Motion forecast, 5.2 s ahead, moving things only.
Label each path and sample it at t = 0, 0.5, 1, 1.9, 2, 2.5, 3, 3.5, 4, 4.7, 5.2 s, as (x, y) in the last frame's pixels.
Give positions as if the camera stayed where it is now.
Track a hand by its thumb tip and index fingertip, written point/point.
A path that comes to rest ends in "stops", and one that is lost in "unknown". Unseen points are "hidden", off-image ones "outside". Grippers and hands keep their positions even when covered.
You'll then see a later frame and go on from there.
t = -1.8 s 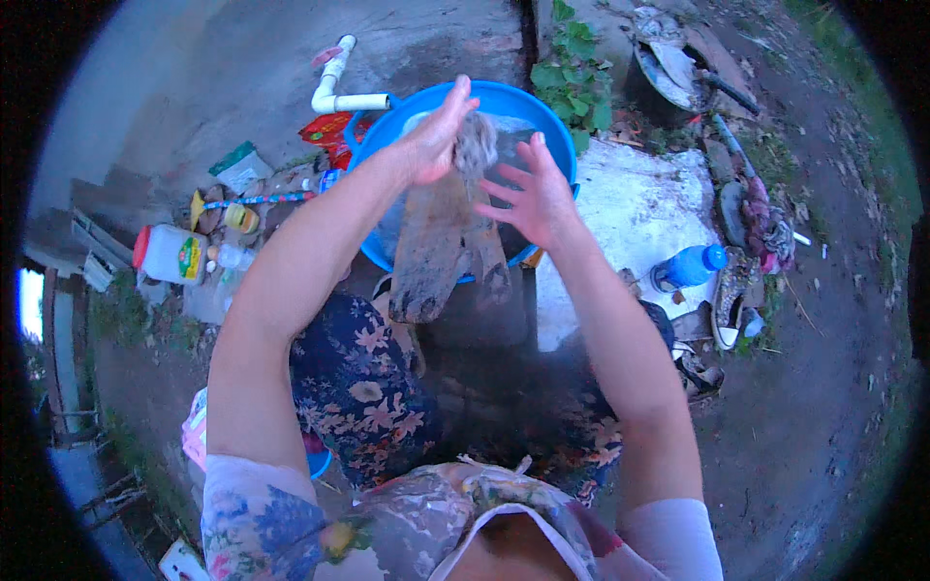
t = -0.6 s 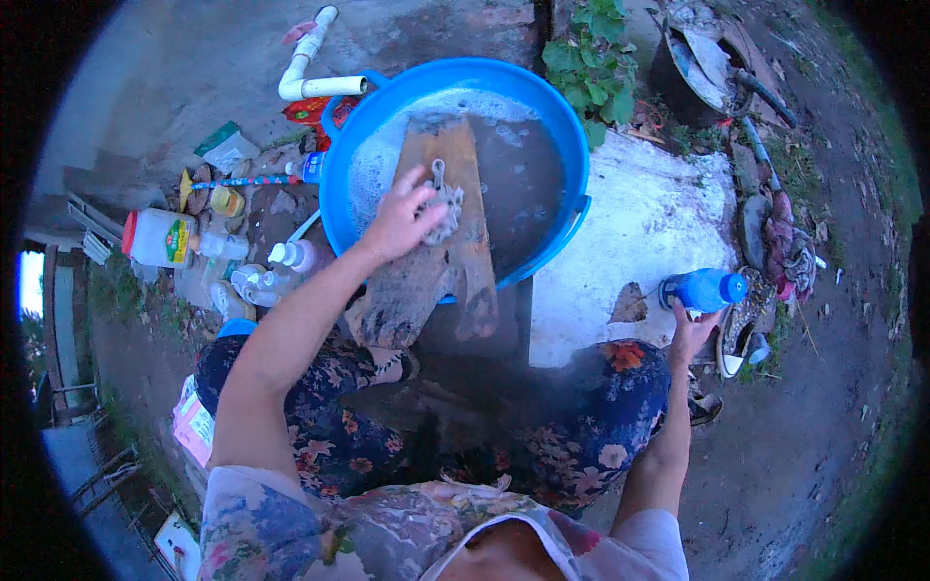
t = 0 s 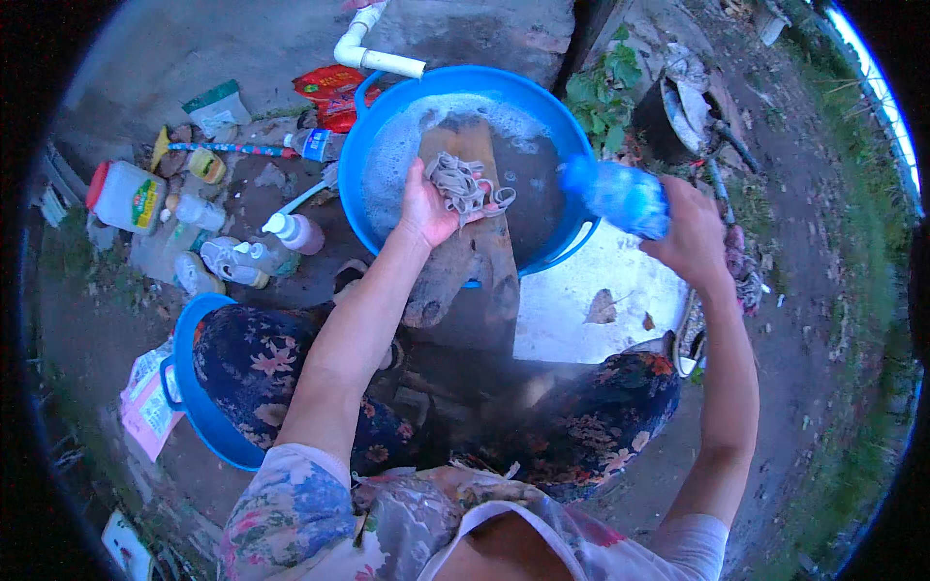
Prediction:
bundle of grey-white shoelaces: (464, 186) (481, 196) (471, 193) (453, 198) (450, 200) (472, 188) (412, 194) (411, 205) (410, 216) (519, 180) (430, 182)
blue plastic detergent bottle: (625, 198) (561, 166) (578, 193) (664, 257) (659, 273) stops
left hand: (438, 157)/(468, 158) (461, 172)/(467, 167) (447, 164)/(465, 166) (420, 169)/(453, 170) (413, 171)/(446, 172) (431, 153)/(460, 162) (403, 171)/(429, 166) (435, 173)/(464, 168) (420, 174)/(443, 164) (474, 174)/(488, 173) (410, 162)/(439, 158)
right hand: (651, 236)/(662, 187) (600, 172)/(578, 140) (612, 200)/(594, 161) (643, 265)/(668, 260) (635, 279)/(656, 274) (546, 202)/(549, 182) (406, 184)/(427, 170) (449, 165)/(461, 150) (419, 198)/(437, 168) (531, 135)/(532, 135) (422, 198)/(434, 167)

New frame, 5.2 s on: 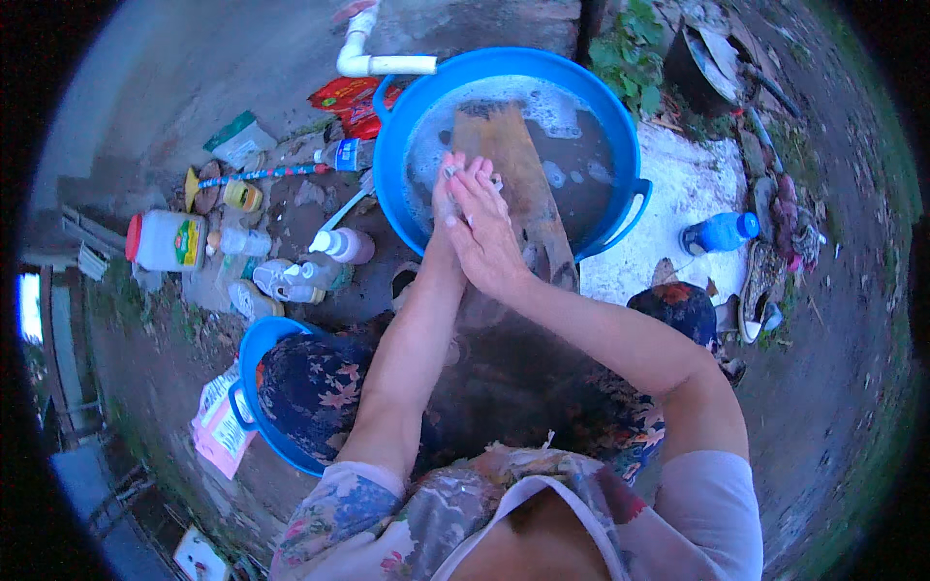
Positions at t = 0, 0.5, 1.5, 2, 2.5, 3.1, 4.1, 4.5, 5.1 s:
bundle of grey-white shoelaces: (468, 179) hidden hidden hidden hidden hidden (525, 187) stops
left hand: (445, 162)/(473, 152) (498, 162)/(522, 153) (495, 154)/(517, 146) (471, 164)/(498, 148) (491, 157)/(512, 145) (499, 172)/(528, 163) (500, 165)/(528, 159) (487, 155)/(502, 142) (497, 168)/(521, 158)
right hand: (463, 198)/(469, 164) (516, 153)/(528, 134) (500, 167)/(508, 136) (471, 191)/(475, 158) (508, 160)/(511, 133) (503, 161)/(517, 131) (507, 154)/(513, 132) (499, 162)/(506, 144) (508, 152)/(515, 136)

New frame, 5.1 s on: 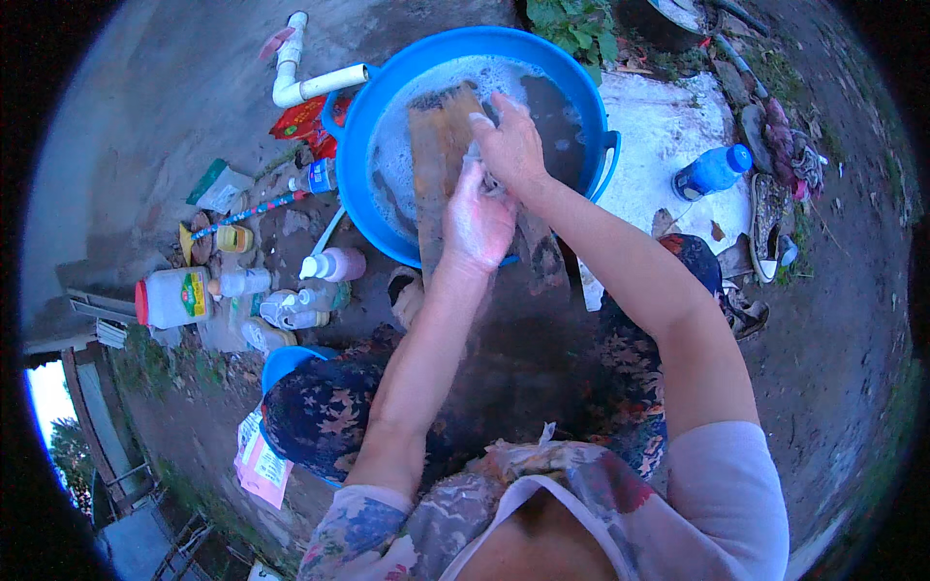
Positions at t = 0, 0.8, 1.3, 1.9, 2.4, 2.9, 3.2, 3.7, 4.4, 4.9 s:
bundle of grey-white shoelaces: (484, 170) hidden hidden hidden hidden hidden (448, 118) (447, 164) (471, 149) (457, 148)
left hand: (450, 157)/(475, 140) (418, 148)/(438, 130) (418, 164)/(442, 138) (401, 159)/(416, 139) (445, 152)/(467, 132) (463, 109)/(440, 78) (437, 97)/(456, 90) (424, 162)/(411, 164) (422, 162)/(399, 153) (454, 142)/(445, 123)
right hand: (458, 138)/(464, 119) (434, 177)/(433, 142) (419, 175)/(415, 145) (421, 173)/(419, 135) (447, 140)/(449, 116) (466, 76)/(442, 90) (442, 105)/(443, 101) (447, 172)/(448, 160) (454, 140)/(460, 135) (461, 121)/(445, 129)

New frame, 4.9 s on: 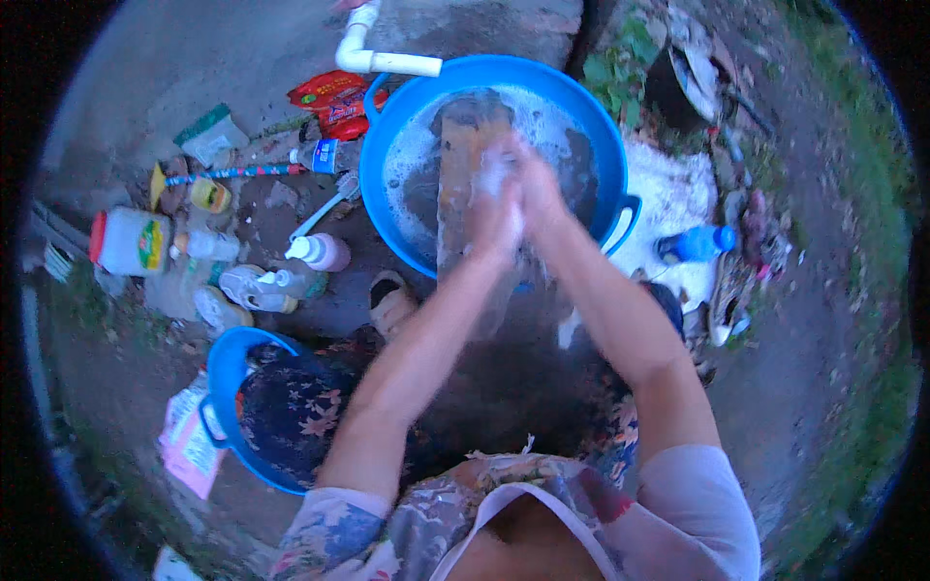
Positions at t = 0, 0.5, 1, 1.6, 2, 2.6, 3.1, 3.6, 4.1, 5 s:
bundle of grey-white shoelaces: (497, 171) (462, 179) hidden hidden hidden hidden (504, 179) hidden hidden hidden
left hand: (500, 166)/(490, 145) (464, 154)/(481, 156) (474, 162)/(492, 161) (463, 163)/(488, 158) (479, 162)/(498, 151) (469, 166)/(487, 153) (491, 168)/(509, 159) (427, 146)/(452, 132) (490, 167)/(501, 154) (440, 157)/(465, 136)
right hand: (510, 148)/(490, 150) (464, 167)/(451, 162) (474, 157)/(475, 145) (466, 165)/(471, 140) (477, 162)/(476, 149) (472, 166)/(472, 148) (516, 134)/(521, 123) (444, 191)/(448, 159) (479, 161)/(479, 144) (435, 202)/(434, 164)

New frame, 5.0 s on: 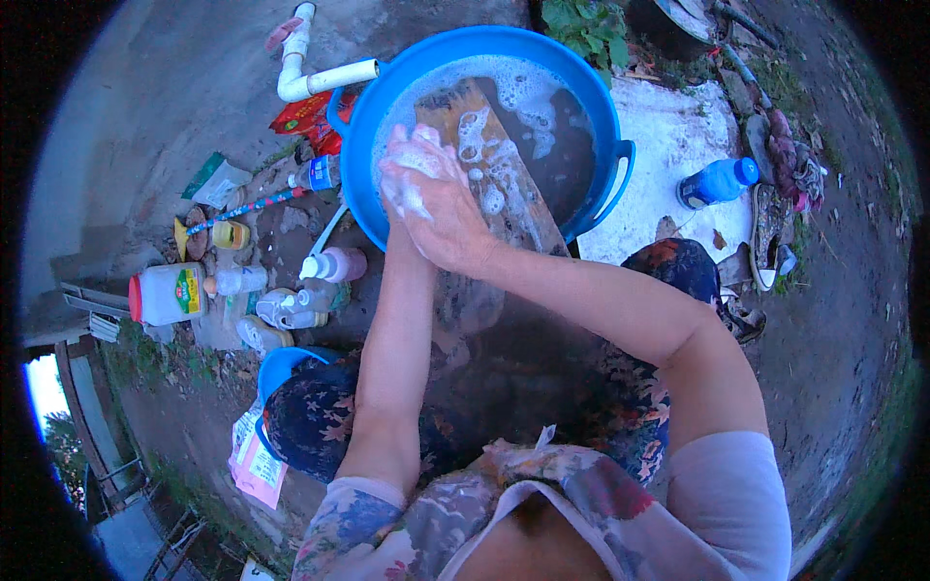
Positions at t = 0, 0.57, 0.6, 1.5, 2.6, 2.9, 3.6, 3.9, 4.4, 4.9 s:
left hand: (403, 151)/(426, 122) (433, 143)/(461, 121) (416, 144)/(446, 119) (466, 139)/(481, 124) (460, 145)/(481, 125) (473, 147)/(491, 132) (457, 143)/(480, 130) (461, 153)/(476, 135) (393, 146)/(422, 123) (444, 157)/(466, 137)
right hand: (409, 198)/(398, 159) (443, 148)/(446, 124) (425, 167)/(424, 138) (459, 130)/(463, 109) (454, 131)/(459, 114) (461, 126)/(466, 109) (462, 137)/(462, 118) (451, 139)/(451, 115) (409, 190)/(407, 153) (428, 158)/(429, 136)

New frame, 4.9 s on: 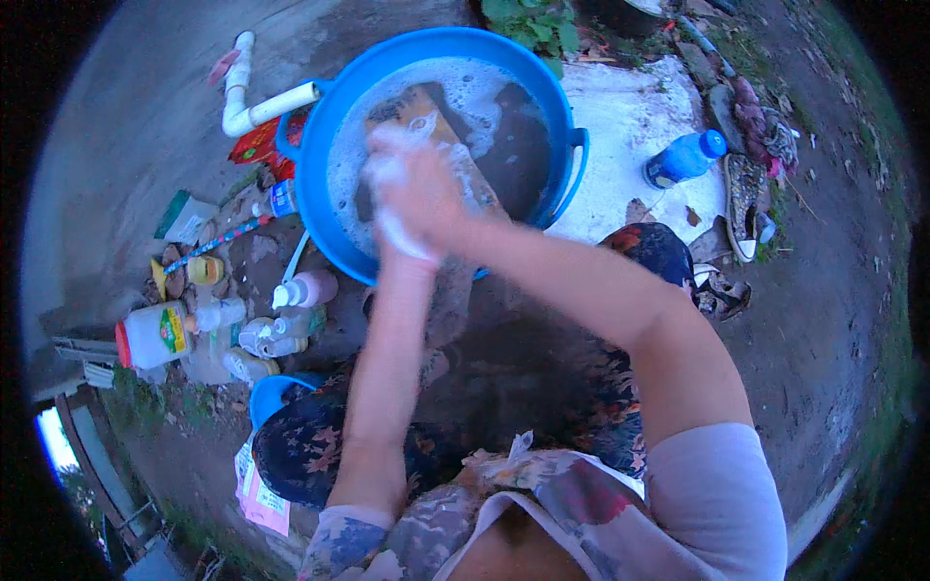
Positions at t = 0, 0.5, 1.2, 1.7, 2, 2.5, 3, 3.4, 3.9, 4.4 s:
left hand: (396, 169)/(417, 145) (439, 157)/(417, 131) (358, 153)/(389, 129) (359, 147)/(394, 120) (395, 137)/(421, 118) (359, 175)/(383, 153) (407, 154)/(422, 131) (389, 156)/(403, 134) (342, 172)/(364, 146) (409, 168)/(423, 152)
right hand: (378, 173)/(377, 150) (428, 121)/(409, 122) (374, 145)/(387, 147) (353, 191)/(353, 169) (401, 152)/(406, 148) (374, 185)/(373, 164) (414, 130)/(415, 125) (397, 159)/(396, 145) (358, 205)/(352, 170) (405, 144)/(401, 131)

